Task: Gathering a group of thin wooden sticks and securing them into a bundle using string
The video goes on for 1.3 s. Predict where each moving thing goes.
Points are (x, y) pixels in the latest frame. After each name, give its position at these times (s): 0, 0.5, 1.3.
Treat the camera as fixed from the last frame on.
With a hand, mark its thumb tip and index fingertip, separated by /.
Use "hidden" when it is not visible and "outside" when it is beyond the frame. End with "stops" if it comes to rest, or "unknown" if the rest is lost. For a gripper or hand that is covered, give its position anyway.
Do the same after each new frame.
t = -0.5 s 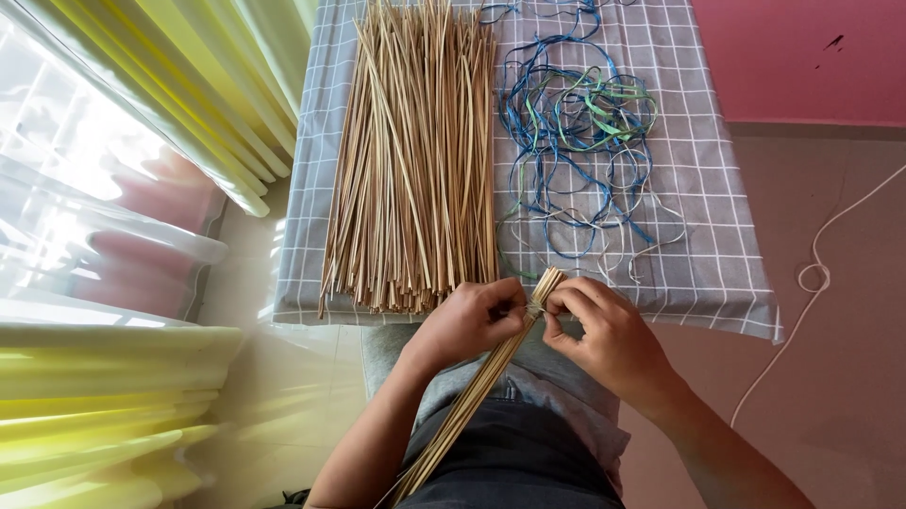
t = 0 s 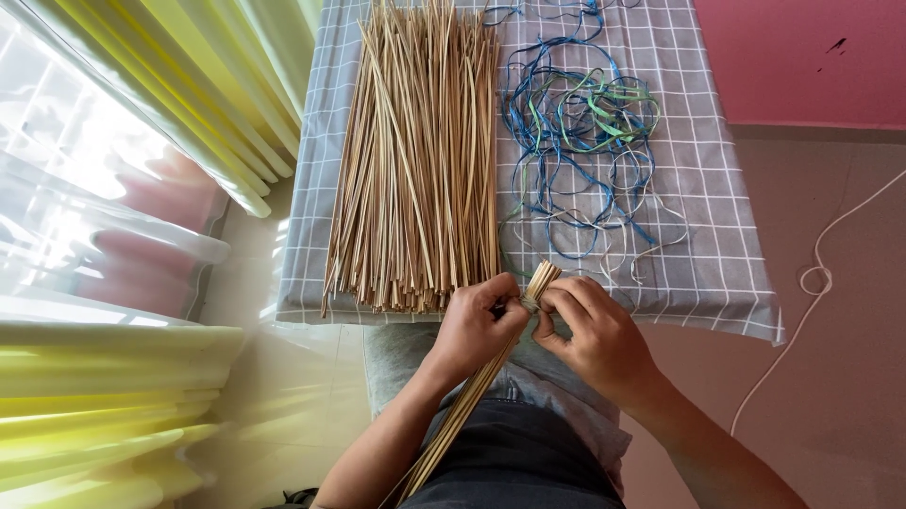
bundle of thin wooden sticks: (471, 392) (469, 395) (411, 376)
pale tying string: (529, 303) (533, 307) (524, 265)
left hand: (513, 301)/(515, 309) (519, 305)/(522, 320) (503, 262)/(510, 271)
right hand: (543, 307)/(545, 311) (549, 305)/(549, 308) (543, 264)/(548, 269)

